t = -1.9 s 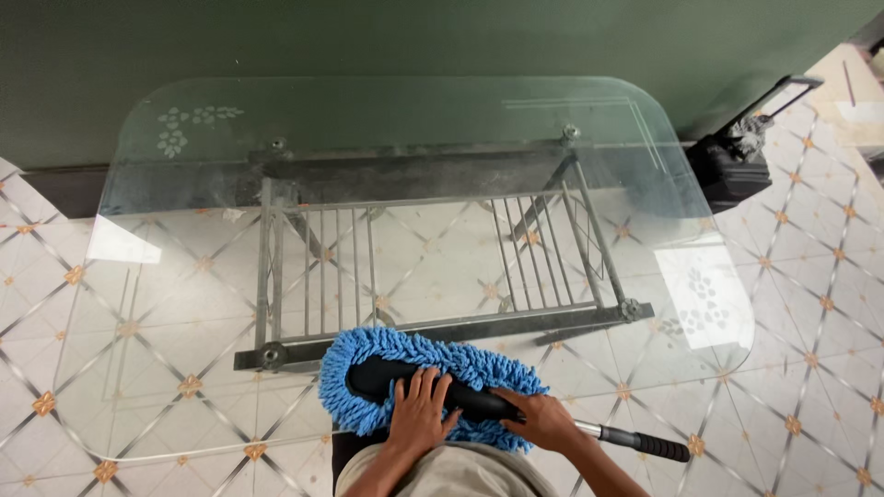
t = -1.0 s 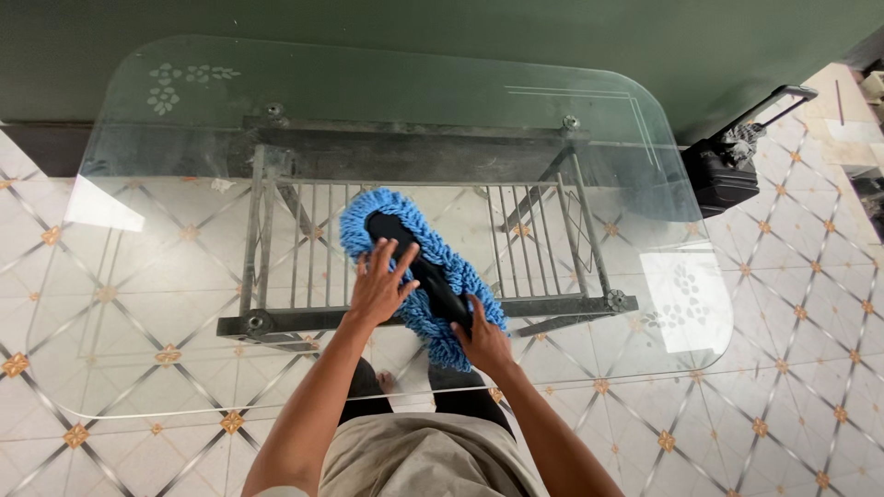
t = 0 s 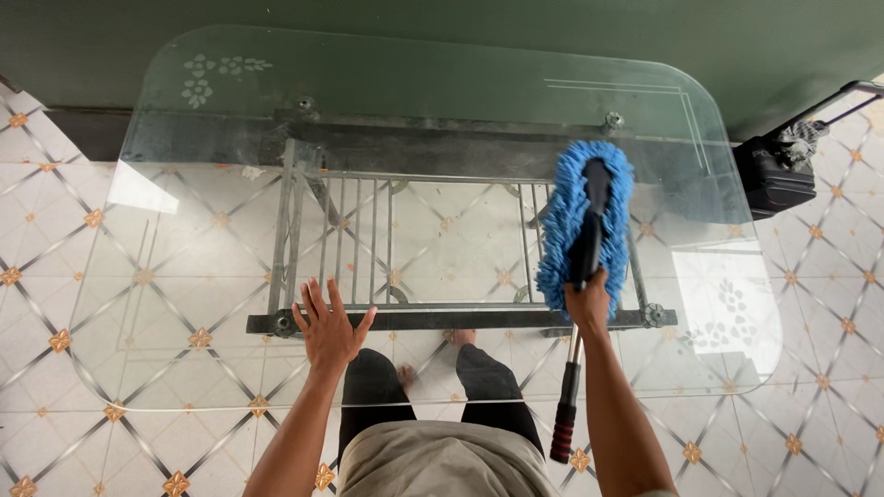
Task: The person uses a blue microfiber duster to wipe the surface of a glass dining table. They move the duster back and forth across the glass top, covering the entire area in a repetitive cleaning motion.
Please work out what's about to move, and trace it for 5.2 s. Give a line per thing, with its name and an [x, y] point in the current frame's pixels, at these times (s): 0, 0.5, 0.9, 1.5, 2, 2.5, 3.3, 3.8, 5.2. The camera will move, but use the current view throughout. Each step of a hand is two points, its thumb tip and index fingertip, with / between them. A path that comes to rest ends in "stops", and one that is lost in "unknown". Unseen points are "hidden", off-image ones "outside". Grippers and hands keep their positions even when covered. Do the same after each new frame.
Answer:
blue microfiber duster: [590, 229] [530, 200] [538, 168] [370, 331] [414, 313] [410, 300] [421, 314] [432, 313] [402, 308]
left hand: [374, 310]/[329, 279] [371, 305]/[336, 278] [370, 305]/[337, 280] [389, 353]/[372, 314] [440, 334]/[436, 304] [439, 317]/[430, 290] [445, 338]/[442, 309] [437, 335]/[428, 298] [384, 331]/[367, 299]
right hand: [570, 283]/[595, 268] [551, 293]/[562, 254] [556, 260]/[571, 232] [498, 380]/[482, 349] [495, 350]/[488, 322] [482, 334]/[494, 318] [483, 363]/[499, 338] [487, 355]/[499, 333] [469, 368]/[472, 335]

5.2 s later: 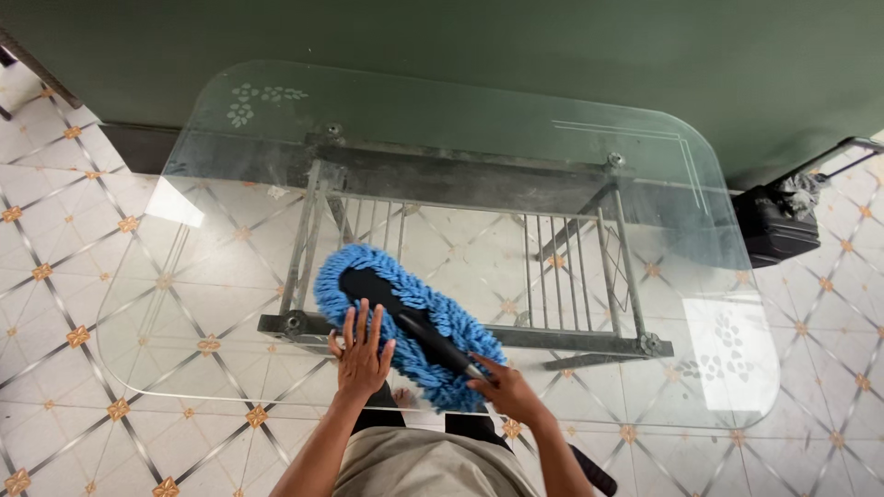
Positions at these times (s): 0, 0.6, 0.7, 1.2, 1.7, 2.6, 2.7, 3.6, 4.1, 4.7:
blue microfiber duster: [409, 322] [631, 299] [621, 284] [412, 292] [449, 346] [434, 382] [430, 381] [432, 320] [432, 370] [439, 324]
left hand: [390, 342]/[377, 310] [389, 341]/[377, 313] [390, 341]/[378, 313] [391, 346]/[375, 315] [451, 389]/[439, 345] [464, 402]/[459, 371] [455, 401]/[451, 370] [453, 336]/[448, 308] [456, 405]/[450, 351] [452, 345]/[461, 314]
right hand: [469, 384]/[474, 353] [585, 360]/[612, 345] [571, 344]/[596, 334] [509, 335]/[493, 309] [558, 354]/[549, 321] [480, 410]/[479, 376] [478, 407]/[475, 374] [473, 337]/[471, 313] [473, 402]/[474, 357] [476, 349]/[478, 323]

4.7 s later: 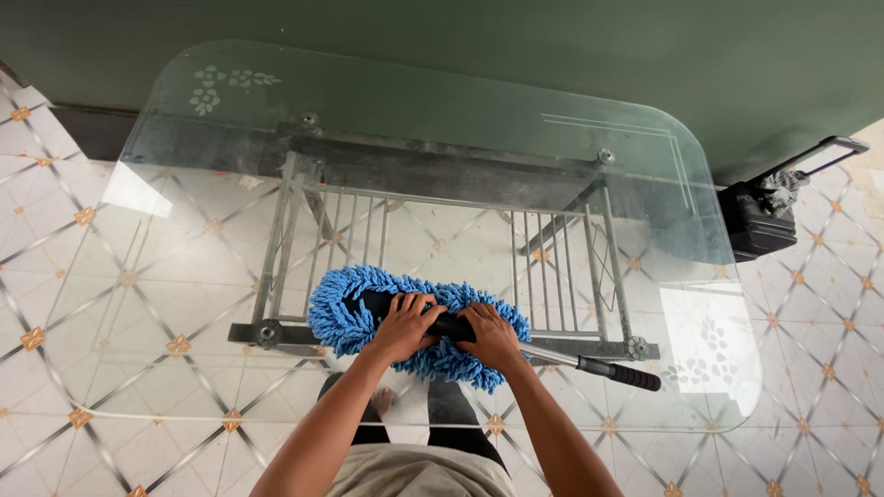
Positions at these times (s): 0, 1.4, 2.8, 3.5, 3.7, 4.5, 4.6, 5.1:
blue microfiber duster: [421, 320] [406, 390] [416, 357] [415, 371] [415, 344] [419, 315] [420, 317] [415, 348]
left hand: [435, 342]/[443, 310] [427, 428]/[429, 375] [436, 391]/[434, 347] [440, 385]/[432, 355] [442, 363]/[436, 331] [446, 335]/[439, 302] [443, 339]/[438, 307] [432, 370]/[430, 337]
right hand: [459, 346]/[461, 319] [450, 420]/[448, 376] [459, 380]/[458, 344] [453, 393]/[455, 359] [456, 368]/[458, 336] [462, 339]/[464, 312] [460, 342]/[463, 315] [453, 374]/[456, 345]

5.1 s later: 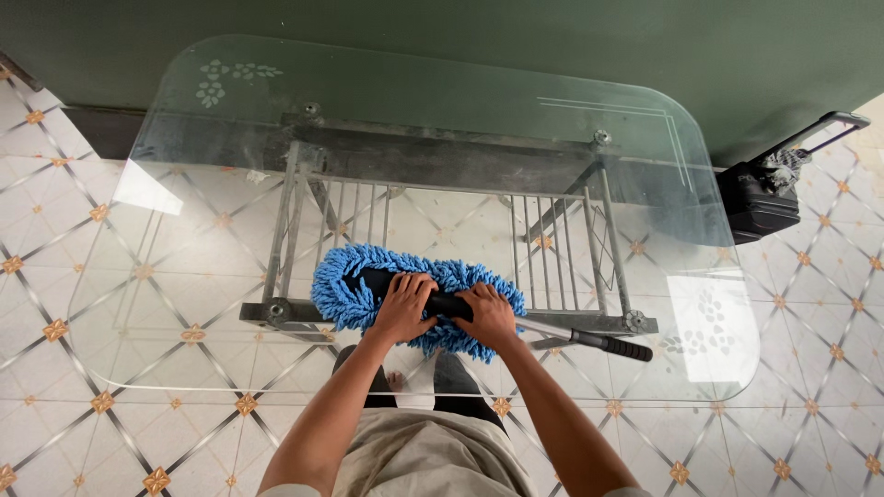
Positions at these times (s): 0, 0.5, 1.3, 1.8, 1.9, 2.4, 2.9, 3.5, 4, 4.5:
blue microfiber duster: [420, 298] [422, 311] [490, 242] [488, 233] [486, 232] [520, 206] [423, 242] [615, 262] [508, 185] [413, 253]
left hand: [436, 318]/[434, 287] [433, 329]/[423, 281] [378, 287]/[358, 256] [379, 285]/[358, 253] [378, 284]/[357, 252] [378, 282]/[357, 250] [378, 284]/[357, 254] [377, 282]/[355, 249] [378, 283]/[356, 252] [378, 285]/[356, 256]
right hand: [455, 322]/[458, 296] [454, 336]/[458, 308] [499, 286]/[517, 262] [498, 277]/[514, 258] [496, 275]/[512, 252] [522, 244]/[541, 227] [460, 283]/[459, 251] [597, 302]/[625, 294] [513, 226]/[530, 209] [446, 300]/[454, 270]

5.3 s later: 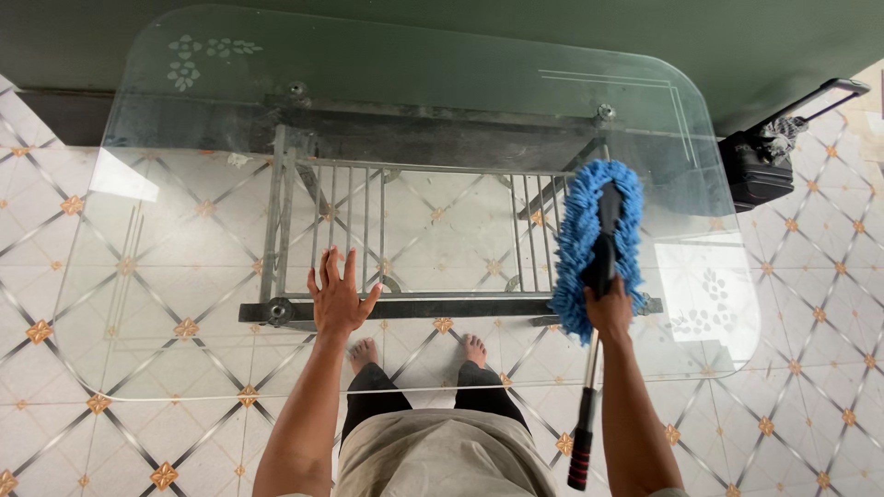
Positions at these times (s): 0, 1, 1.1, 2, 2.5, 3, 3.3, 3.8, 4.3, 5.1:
blue microfiber duster: [602, 248] [473, 211] [436, 235] [679, 295] [542, 222] [420, 282] [413, 307] [420, 257] [422, 211] [434, 266]
left hand: [380, 285]/[352, 250] [378, 290]/[356, 256] [375, 288]/[350, 251] [361, 290]/[355, 265] [362, 288]/[353, 263] [387, 316]/[391, 274] [416, 334]/[403, 295] [420, 282]/[417, 244] [428, 247]/[422, 199] [428, 302]/[429, 250]
right hand: [585, 286]/[618, 269] [479, 257]/[499, 253] [459, 285]/[476, 271] [651, 326]/[678, 332] [545, 278]/[566, 266] [459, 336]/[466, 306] [467, 335]/[468, 307] [462, 284]/[468, 257] [466, 241]/[475, 215] [504, 326]/[511, 299]

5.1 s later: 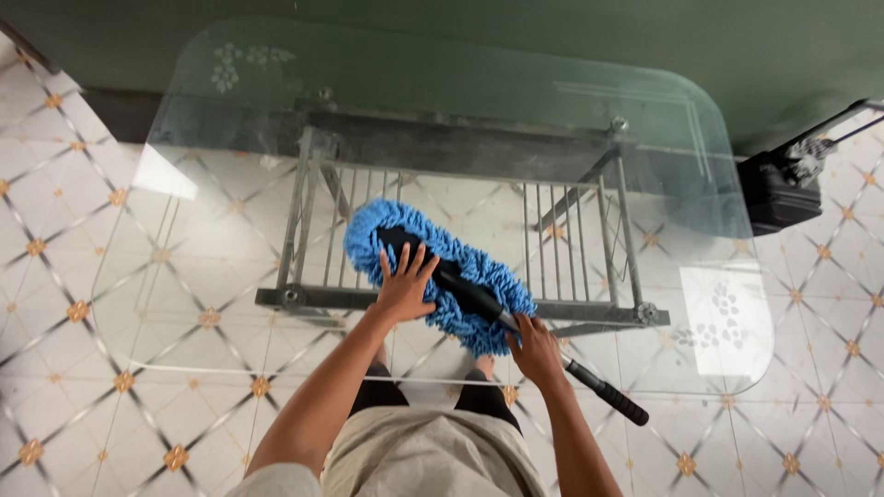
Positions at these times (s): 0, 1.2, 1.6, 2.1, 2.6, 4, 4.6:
blue microfiber duster: [441, 273] [538, 165] [393, 169] [444, 297] [520, 244] [559, 205] [533, 228]
left hand: [433, 309]/[436, 257] [401, 301]/[382, 265] [394, 297]/[375, 260] [417, 322]/[420, 284] [420, 322]/[415, 287] [410, 313]/[401, 279] [410, 310]/[400, 276]
right hand: [508, 337]/[516, 310] [532, 216]/[558, 189] [431, 225]/[433, 193] [509, 352]/[503, 320] [536, 310]/[555, 287] [518, 279]/[534, 259] [576, 316]/[584, 329]

